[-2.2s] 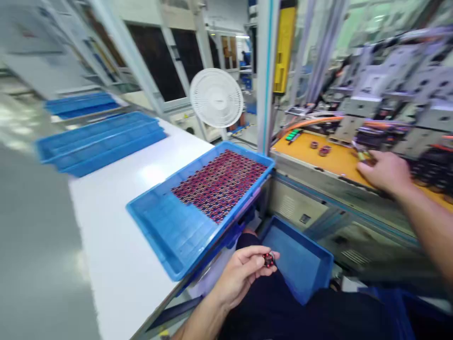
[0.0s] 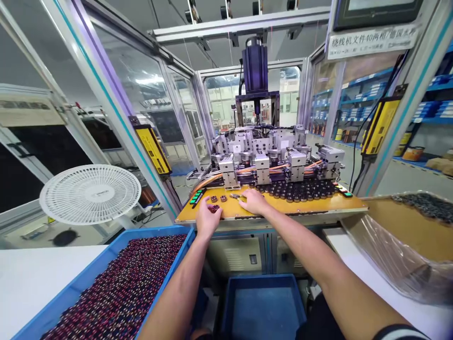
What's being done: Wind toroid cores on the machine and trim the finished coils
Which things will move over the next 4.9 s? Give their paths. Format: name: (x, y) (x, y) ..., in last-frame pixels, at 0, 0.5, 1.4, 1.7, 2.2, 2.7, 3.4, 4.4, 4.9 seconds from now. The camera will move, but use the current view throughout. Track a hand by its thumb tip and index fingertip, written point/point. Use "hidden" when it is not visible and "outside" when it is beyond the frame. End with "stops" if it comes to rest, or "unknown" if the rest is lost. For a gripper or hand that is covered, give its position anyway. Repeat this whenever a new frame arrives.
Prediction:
red wound toroid coil: (214, 208) (206, 249) (234, 329) (233, 336) outside outside outside outside outside
left hand: (220, 204)/(212, 197) (214, 254)/(199, 235) outside/(213, 305) outside/(212, 310) outside/(221, 315) outside/(230, 328) outside outside outside
right hand: (239, 202)/(240, 197) (237, 202)/(237, 196) outside/(247, 330) (243, 330)/(254, 339) (250, 333)/outside (255, 337)/outside outside (252, 338)/outside outside

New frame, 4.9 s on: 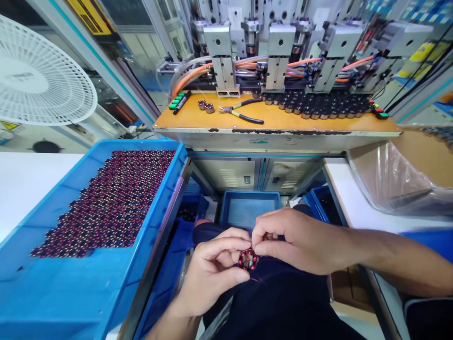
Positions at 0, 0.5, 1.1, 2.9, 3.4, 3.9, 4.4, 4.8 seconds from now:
red wound toroid coil: (248, 260) (243, 262) (242, 271) (246, 254) (237, 278) (235, 252) (238, 251) (230, 261)
left hand: (253, 277)/(251, 248) (250, 286)/(247, 251) (241, 300)/(250, 258) (248, 270)/(253, 252) (218, 293)/(240, 257) (240, 310)/(219, 268) (243, 262)/(249, 244) (212, 297)/(214, 262)
right hand: (255, 246)/(257, 261) (253, 256)/(258, 272) (258, 275)/(254, 268) (255, 250)/(258, 261) (244, 268)/(256, 276) (252, 249)/(252, 250) (249, 257)/(249, 261) (249, 255)/(250, 256)

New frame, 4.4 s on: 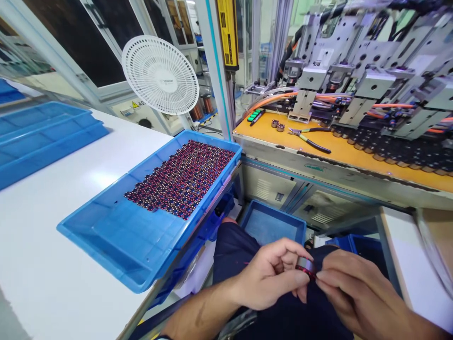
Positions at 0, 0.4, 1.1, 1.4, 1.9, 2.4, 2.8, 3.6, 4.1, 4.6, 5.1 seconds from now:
green-and-black cutting pliers: (305, 136) (305, 136) (305, 136) (305, 136) (305, 136) (305, 136) (305, 136) (305, 136) (305, 136) (309, 141) (315, 245)
red wound toroid coil: (306, 267) (307, 273) (302, 257) (299, 250) (300, 256) (305, 249) (303, 246) (302, 251) (284, 237) (271, 233) (281, 233)
left hand: (309, 280)/(309, 265) (294, 296)/(285, 266) (309, 277)/(294, 270) (302, 267)/(300, 249) (302, 272)/(297, 253) (300, 264)/(300, 240) (302, 259)/(315, 242) (295, 257)/(312, 249) (280, 250)/(293, 246) (269, 243)/(278, 238) (277, 242)/(287, 236)
right hand: (330, 278)/(321, 282) (333, 276)/(324, 277) (320, 259)/(319, 267) (311, 262)/(315, 272) (306, 269)/(287, 255) (310, 255)/(311, 249) (318, 268)/(315, 256) (332, 265)/(321, 261) (318, 158)/(320, 154) (305, 151)/(310, 144) (315, 256)/(308, 229)

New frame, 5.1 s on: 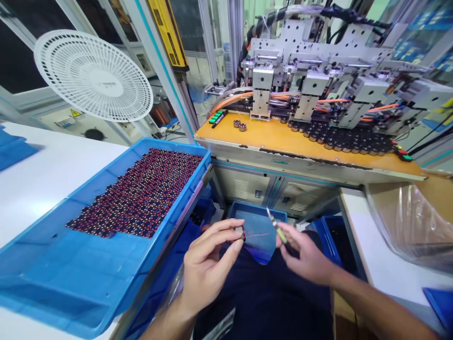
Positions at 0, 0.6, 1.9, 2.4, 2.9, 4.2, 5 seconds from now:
green-and-black cutting pliers: (282, 235) (274, 265) (283, 269) (279, 265) (277, 264) (275, 269) (274, 266)
red wound toroid coil: (240, 232) (245, 230) (247, 237) (247, 239) (246, 240) (242, 241) (241, 240)
left hand: (238, 243)/(244, 235) (242, 242)/(249, 234) (244, 249)/(230, 237) (243, 253)/(228, 240) (242, 254)/(229, 238) (237, 254)/(228, 242) (236, 253)/(227, 240)
right hand: (283, 246)/(274, 222) (284, 301)/(269, 250) (295, 306)/(278, 253) (291, 307)/(270, 251) (288, 307)/(271, 252) (288, 314)/(268, 256) (284, 307)/(260, 264)

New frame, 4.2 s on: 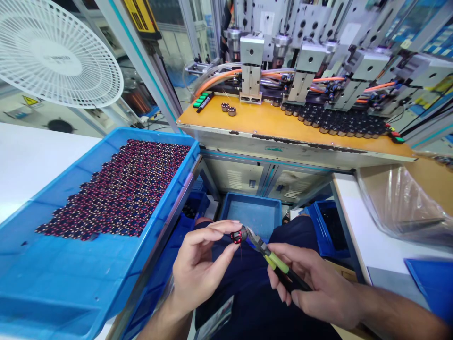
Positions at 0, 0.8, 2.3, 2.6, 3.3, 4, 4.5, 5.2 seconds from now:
green-and-black cutting pliers: (275, 261) (273, 258) (260, 106) (259, 107) (258, 110) (252, 112) (256, 109) (256, 115)
red wound toroid coil: (238, 235) (237, 234) (170, 239) (67, 256) (71, 244) hidden hidden hidden
copper wound toroid coil: (232, 111) (232, 111) (232, 111) (232, 111) (232, 111) (225, 108) (234, 134) (240, 222)
left hand: (233, 248)/(222, 239) (233, 248)/(221, 237) (157, 240)/(172, 227) (87, 243)/(83, 242) (88, 241)/(83, 235) (233, 107)/(227, 103) (241, 136)/(220, 112) (247, 233)/(226, 206)
right hand: (289, 302)/(266, 249) (285, 297)/(259, 257) (258, 119)/(263, 109) unknown

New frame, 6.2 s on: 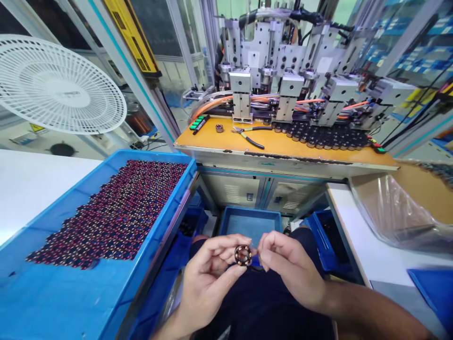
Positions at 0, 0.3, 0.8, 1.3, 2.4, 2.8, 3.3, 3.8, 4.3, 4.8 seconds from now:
copper wound toroid coil: (243, 255) (250, 264) (256, 268) (266, 286) (254, 283) (253, 289) (253, 290) (254, 284) (259, 267) (255, 260)
left hand: (242, 265)/(238, 243) (254, 280)/(254, 255) (260, 280)/(259, 259) (269, 299)/(273, 274) (259, 308)/(259, 267) (262, 321)/(262, 278) (253, 316)/(260, 281) (255, 308)/(263, 275) (269, 292)/(263, 253) (259, 280)/(256, 257)
right hand: (259, 247)/(266, 261) (254, 253)/(262, 264) (264, 261)/(271, 267) (259, 278)/(259, 270) (266, 274)/(269, 287) (268, 288)/(272, 298) (269, 293)/(263, 287) (272, 289)/(268, 291) (274, 269)/(268, 275) (273, 256)/(268, 264)

